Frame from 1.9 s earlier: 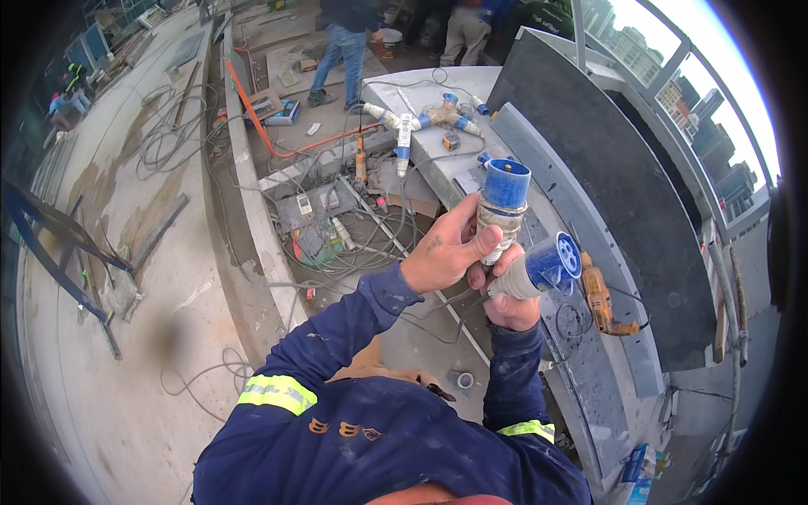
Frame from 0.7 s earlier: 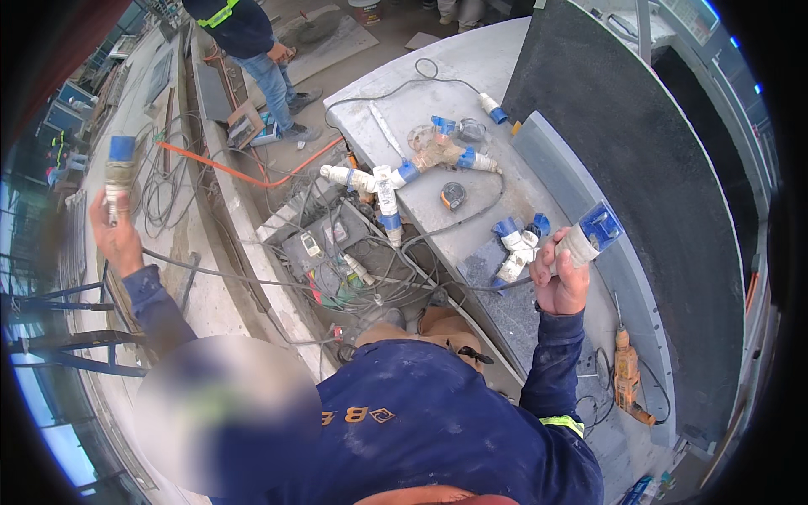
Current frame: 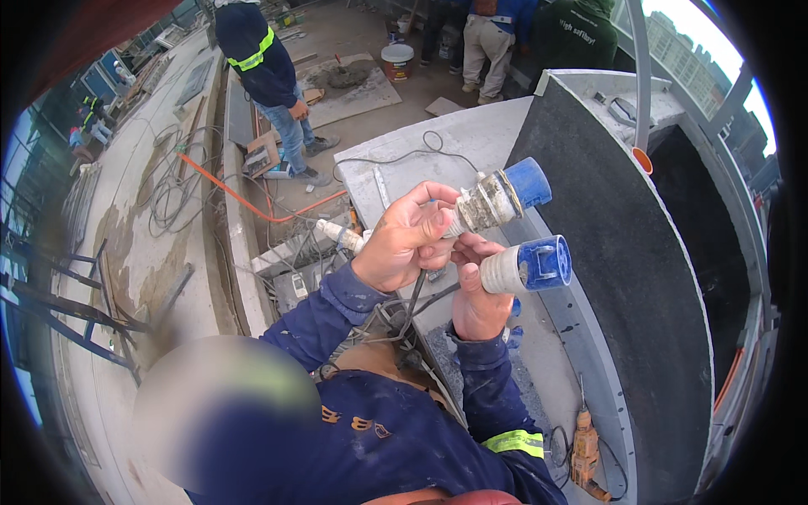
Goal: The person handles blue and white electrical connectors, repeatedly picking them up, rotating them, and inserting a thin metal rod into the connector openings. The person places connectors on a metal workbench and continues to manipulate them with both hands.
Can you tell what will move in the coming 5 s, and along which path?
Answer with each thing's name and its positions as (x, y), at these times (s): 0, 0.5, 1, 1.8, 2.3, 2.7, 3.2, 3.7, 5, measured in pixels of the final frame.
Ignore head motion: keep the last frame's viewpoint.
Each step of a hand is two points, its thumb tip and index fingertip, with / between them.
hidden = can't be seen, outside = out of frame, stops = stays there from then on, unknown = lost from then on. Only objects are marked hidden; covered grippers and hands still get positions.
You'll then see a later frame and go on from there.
blue and white plug with ribbed collar: (500, 198) (526, 189) (445, 198) (489, 199) (454, 198) (454, 209) (448, 217) (454, 205) (445, 193)
blue and white socket connector: (526, 266) (554, 240) (523, 289) (523, 289) (523, 289) (523, 289) (523, 289) (523, 289) (518, 256)
dirt-stained multi-way socket splitter: (430, 226) (430, 226) (430, 226) (443, 234) (437, 237) (439, 240) (439, 240) (440, 229) (434, 232)
left hand: (434, 196)/(459, 199) (483, 207)/(498, 195) (425, 237)/(423, 223) (451, 224)/(432, 201) (453, 237)/(439, 216) (456, 240)/(443, 219) (458, 241)/(443, 219) (458, 230)/(444, 203) (513, 258)/(504, 244)
right hand: (467, 261)/(480, 238) (509, 234)/(523, 223) (539, 293)/(554, 294) (491, 225)/(503, 193) (459, 195)/(468, 198) (454, 198)/(476, 203) (441, 206)/(464, 218) (465, 177)/(479, 183) outside

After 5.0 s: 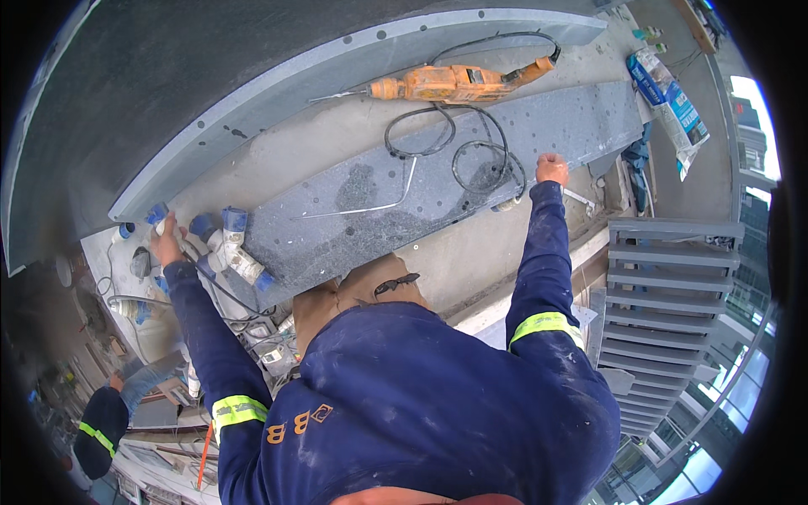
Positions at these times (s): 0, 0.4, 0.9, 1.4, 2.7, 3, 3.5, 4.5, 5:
blue and white socket connector: (160, 220) (246, 273) (349, 267) (348, 279) (359, 268) (363, 261) (372, 268) (378, 278) (368, 246)
blue and white drill plug: (508, 203) (505, 204) (428, 270) (366, 301) (377, 323) (387, 302) (388, 304) (361, 359) (408, 274)
left hand: (170, 212)/(164, 216) (263, 284)/(239, 259) (367, 294)/(346, 249) (348, 301)/(330, 270) (372, 301)/(345, 258) (375, 297)/(344, 254) (384, 313)/(362, 251) (392, 315)/(368, 266) (390, 273)/(371, 228)
right hand: (541, 155)/(544, 157) (490, 202)/(500, 192) (459, 234)/(444, 201) (430, 236)/(405, 211) (404, 258)/(420, 217) (411, 247)/(425, 213) (418, 246)/(427, 215) (406, 300)/(417, 242) (417, 242)/(413, 195)

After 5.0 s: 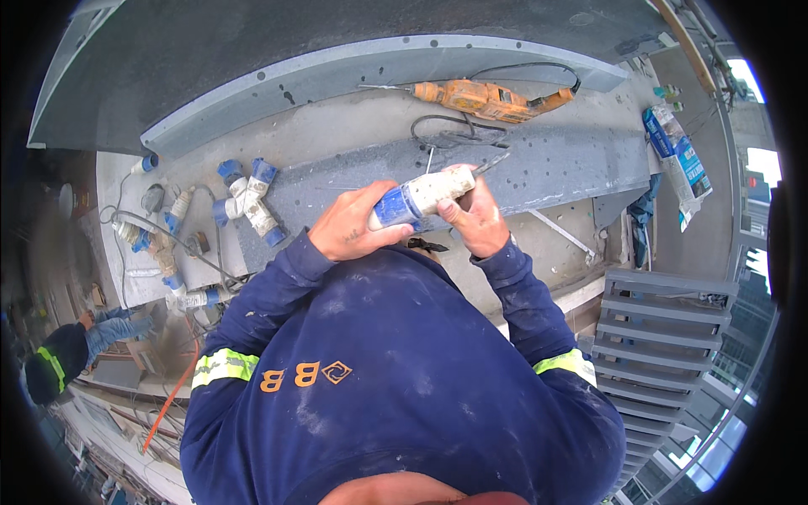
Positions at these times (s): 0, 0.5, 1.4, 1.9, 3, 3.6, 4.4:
blue and white socket connector: (390, 210) (362, 228) (366, 209) (382, 220) (380, 248) (384, 208) (382, 199)
blue and white drill plug: (439, 188) (401, 197) (404, 174) (420, 194) (422, 227) (421, 172) (416, 163)
left hand: (408, 230)/(398, 189) (380, 242)/(365, 205) (389, 224)/(368, 192) (399, 234)/(380, 203) (391, 275)/(363, 242) (393, 201)/(393, 191) (391, 193)/(393, 179)
right hand: (439, 203)/(440, 172) (522, 96)/(549, 111) (527, 98)/(553, 101) (465, 160)/(462, 120) (422, 256)/(410, 211) (534, 104)/(567, 112) (543, 100)/(558, 111)

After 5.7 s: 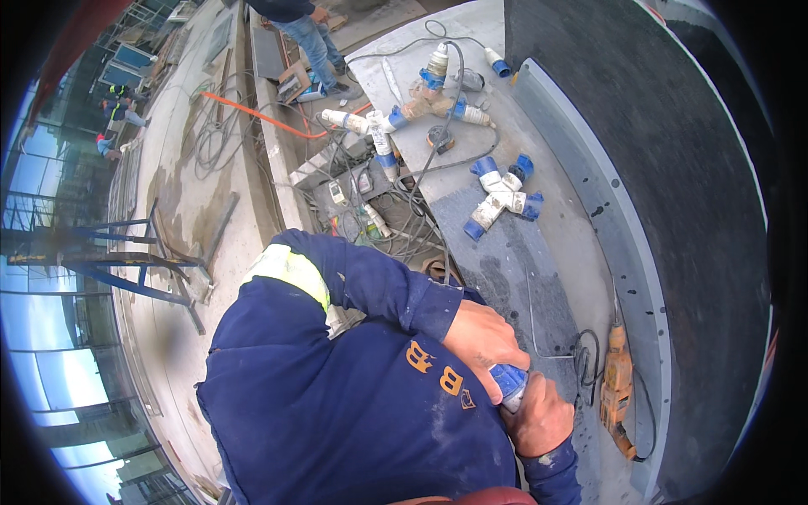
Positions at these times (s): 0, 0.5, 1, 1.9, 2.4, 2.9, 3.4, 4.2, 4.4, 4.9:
blue and white socket connector: (506, 377) (503, 299) (485, 288) (440, 264) (475, 237) (501, 234) (529, 248) (550, 264) (577, 278) (573, 268)
blue and white drill plug: (516, 399) (587, 354) (542, 320) (541, 327) stops
left hand: (491, 401)/(508, 368) (486, 336)/(522, 292) (477, 330)/(513, 272) (427, 317)/(468, 243) (449, 272)/(494, 211) (468, 239)/(499, 212) (469, 241)/(492, 232) (484, 258)/(497, 256) (478, 256)/(493, 242) (452, 173)/(456, 162)
right hand: (504, 404)/(531, 386) (571, 368)/(604, 348) (534, 338)/(559, 321) (496, 293)/(529, 274) (439, 256)/(484, 232) (467, 249)/(483, 231) (514, 260)/(505, 237) (536, 269)/(533, 252) (569, 275)/(562, 266) (576, 294)/(575, 298)

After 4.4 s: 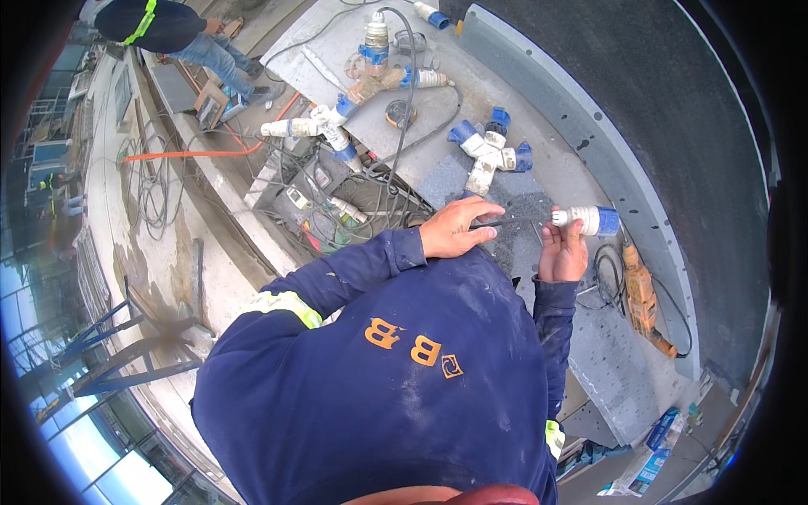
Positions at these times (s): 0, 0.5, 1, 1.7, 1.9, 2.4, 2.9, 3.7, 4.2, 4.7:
blue and white plug with ribbed collar: (376, 37) (376, 37) (386, 42) (395, 86) (395, 82) (514, 61) (555, 162) stops
blue and white socket connector: (588, 221) (575, 206) stops
blue and white drill plug: (562, 272) (562, 272) (562, 272) (562, 272) (562, 272) (562, 272) (562, 272) (557, 267) (517, 29) (409, 56)
dirt-stained multi-way socket splitter: (372, 80) (372, 80) (385, 80) (389, 101) (393, 99) (399, 95) (375, 87) (361, 80) (389, 94) (395, 92)
left hand: (494, 234)/(502, 213) (433, 153)/(431, 138) (407, 62)/(374, 56) (422, 98)/(390, 85) (427, 95)/(395, 81) (421, 88)/(388, 81) (396, 78)/(365, 72) (380, 79)/(353, 67) (407, 92)/(389, 81) (415, 92)/(396, 77)
right hand: (581, 221)/(568, 211) (581, 227)/(578, 229) (517, 71)/(525, 45) (406, 91)/(411, 87) (417, 86)/(418, 78) (515, 92)/(533, 60) (573, 220)/(578, 218) (553, 290)/(570, 280) (540, 70)/(548, 38) (420, 44)/(430, 44)

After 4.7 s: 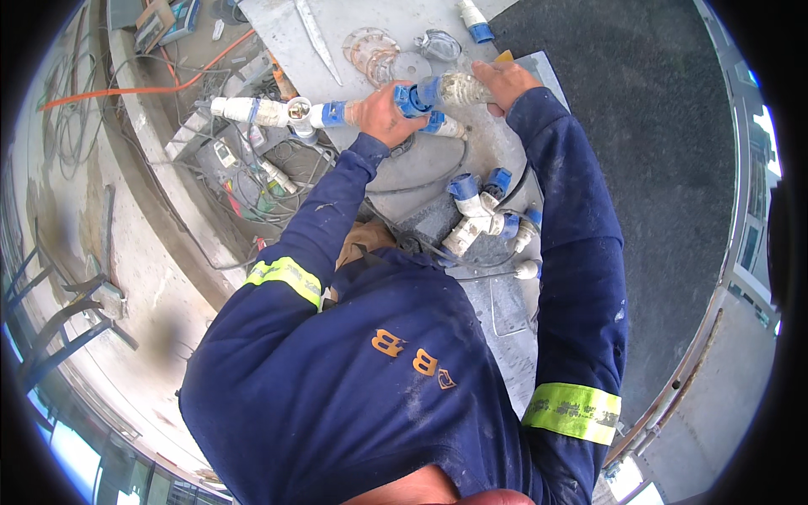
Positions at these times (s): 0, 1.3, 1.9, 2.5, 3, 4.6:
blue and white drill plug: (452, 90) (423, 98) (378, 61) (335, 41) (366, 62) (626, 354)
dirt-stained multi-way socket splitter: (400, 107) (392, 110) (385, 103) (364, 93) (386, 99) (405, 95)
left hand: (424, 116)/(408, 87) (424, 121)/(407, 89) (382, 90)/(366, 80) (363, 77)/(351, 59) (381, 92)/(370, 77) (400, 96)/(375, 65)
right hand: (465, 74)/(470, 71) (435, 102)/(435, 91) (557, 278)/(567, 280) (546, 354)/(544, 371) (532, 360)/(543, 368) (604, 346)/(622, 335)

